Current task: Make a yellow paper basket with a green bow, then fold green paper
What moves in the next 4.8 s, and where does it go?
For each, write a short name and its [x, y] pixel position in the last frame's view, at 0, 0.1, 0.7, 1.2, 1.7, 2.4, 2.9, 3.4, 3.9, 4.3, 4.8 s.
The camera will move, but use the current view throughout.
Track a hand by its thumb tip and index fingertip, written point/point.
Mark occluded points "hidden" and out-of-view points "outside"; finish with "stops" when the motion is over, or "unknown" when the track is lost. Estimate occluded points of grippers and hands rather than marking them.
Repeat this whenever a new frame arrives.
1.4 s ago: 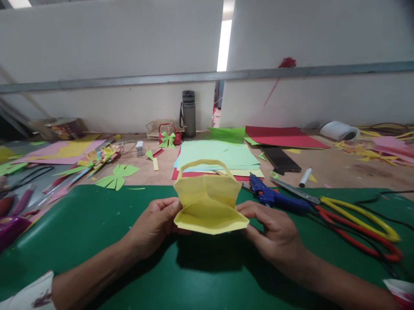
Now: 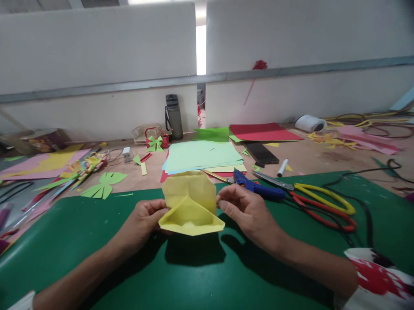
yellow paper basket: [191, 207] [193, 210] [199, 224] [195, 222] [196, 225] [194, 229] [195, 227] [194, 221] [203, 219] stops
left hand: [178, 209]/[180, 212] [180, 213]/[182, 217] [181, 217]/[186, 220] [172, 203]/[178, 208] [168, 197]/[169, 194] [177, 217]/[170, 222] [181, 210]/[177, 214] [180, 204]/[186, 197] [191, 206]/[190, 214] [196, 208]/[202, 215] [196, 208]/[204, 208]
right hand: [218, 201]/[219, 200] [219, 196]/[219, 196] [214, 211]/[224, 222] [216, 212]/[222, 225] [215, 212]/[220, 224] [207, 210]/[206, 212] [209, 210]/[219, 218] [210, 202]/[214, 214] [200, 196]/[197, 190] [206, 196]/[199, 201] [204, 212]/[196, 206]

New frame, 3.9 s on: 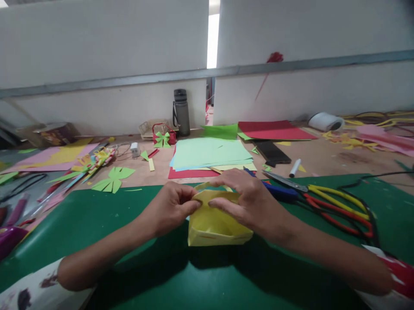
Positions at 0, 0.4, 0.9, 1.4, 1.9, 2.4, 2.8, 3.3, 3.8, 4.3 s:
yellow paper basket: [215, 220] [218, 222] [217, 223] [218, 212] [224, 207] [227, 203] [227, 203] [228, 211] [233, 216] [231, 217]
left hand: [203, 205]/[202, 214] [209, 208]/[215, 216] [210, 208]/[217, 208] [201, 192]/[203, 199] [198, 188]/[204, 190] [195, 190]/[203, 194] [196, 191]/[202, 199] [234, 198]/[240, 200] [239, 210]/[241, 206] [234, 200]/[233, 214]
right hand: [213, 196]/[209, 190] [221, 197]/[212, 201] [219, 213]/[209, 206] [229, 197]/[221, 171] [245, 192]/[226, 179] [254, 188]/[235, 188] [255, 186]/[239, 187] [239, 194]/[227, 196] [245, 194]/[232, 196] [247, 196]/[231, 173]

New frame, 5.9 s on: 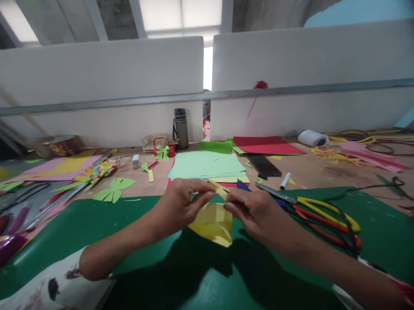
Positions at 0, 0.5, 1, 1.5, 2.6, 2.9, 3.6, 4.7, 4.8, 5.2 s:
yellow paper basket: [212, 221] [208, 208] [207, 219] [204, 219] [207, 227] [205, 221] [207, 225] [208, 222] [209, 226] [208, 226]
left hand: [211, 192]/[215, 200] [185, 197]/[188, 182] [202, 209]/[200, 200] [199, 207]/[201, 206] [205, 212]/[208, 221] [199, 209]/[202, 219] [200, 206]/[201, 213] [196, 208]/[198, 218] [199, 209]/[202, 220] [191, 210]/[198, 221]
right hand: [228, 203]/[231, 213] [229, 196]/[232, 208] [224, 201]/[228, 213] [223, 204]/[228, 214] [208, 213]/[208, 221] [216, 208]/[217, 220] [216, 209]/[220, 219] [222, 205]/[220, 217] [219, 208]/[214, 217] [227, 210]/[219, 221]

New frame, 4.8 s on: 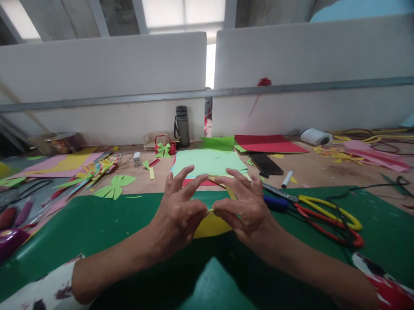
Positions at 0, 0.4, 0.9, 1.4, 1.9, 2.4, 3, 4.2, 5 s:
yellow paper basket: [211, 222] [209, 222] [207, 220] [217, 226] [215, 220] [214, 219] [214, 219] [210, 212] [207, 212]
left hand: [201, 206]/[204, 216] [193, 206]/[200, 217] [191, 203]/[196, 212] [207, 210]/[214, 218] [191, 207]/[199, 213] [200, 205]/[200, 207] [190, 204]/[201, 208] [190, 200]/[194, 205] [181, 198]/[195, 199]
right hand: [221, 204]/[216, 214] [229, 207]/[221, 217] [236, 204]/[226, 214] [225, 209]/[218, 220] [234, 204]/[227, 215] [231, 204]/[226, 216] [232, 204]/[228, 215] [232, 199]/[229, 207] [236, 203]/[228, 210]

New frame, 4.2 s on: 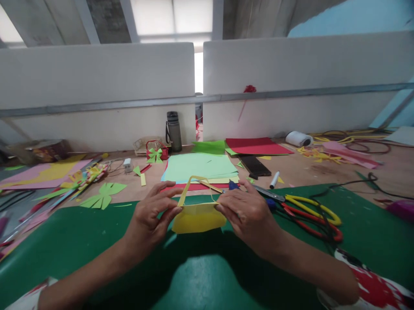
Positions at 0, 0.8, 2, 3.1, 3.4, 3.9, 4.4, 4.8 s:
yellow paper basket: [199, 216] [196, 217] [197, 213] [194, 219] [189, 217] [193, 213] stops
left hand: [179, 205]/[183, 210] [170, 203]/[185, 204] [183, 209]/[189, 206] [186, 213]/[188, 210] [184, 211]/[187, 205] [176, 198]/[170, 196] [183, 219]/[176, 221] [183, 220]/[181, 220]
right hand: [220, 201]/[218, 210] [224, 205]/[217, 213] [214, 201]/[217, 208] [215, 215]/[201, 215] [212, 219]/[201, 222] [211, 209]/[210, 214] [210, 208]/[213, 208] [212, 205]/[213, 207]

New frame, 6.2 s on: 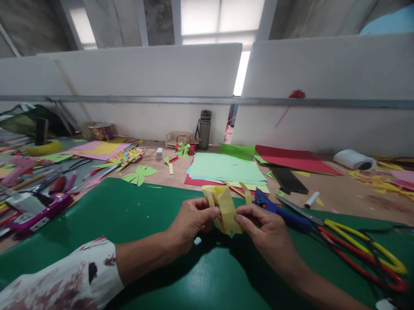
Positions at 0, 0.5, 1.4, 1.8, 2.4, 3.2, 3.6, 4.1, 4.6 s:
yellow paper basket: [224, 208] [224, 206] [222, 202] [222, 203] [216, 205] [220, 204] [220, 200] [219, 194] [221, 207]
left hand: [225, 210]/[220, 212] [224, 210]/[225, 215] [223, 202]/[222, 208] [221, 206]/[221, 216] [212, 209]/[212, 215] [221, 209]/[218, 215] [225, 210]/[223, 215] [231, 212]/[228, 210] [212, 205]/[202, 194]
right hand: [237, 214]/[234, 219] [233, 216]/[234, 221] [236, 209]/[231, 209] [238, 209]/[236, 219] [231, 214]/[232, 227] [234, 211]/[236, 223] [222, 218]/[232, 205] [221, 218]/[230, 192] [236, 216]/[230, 195]

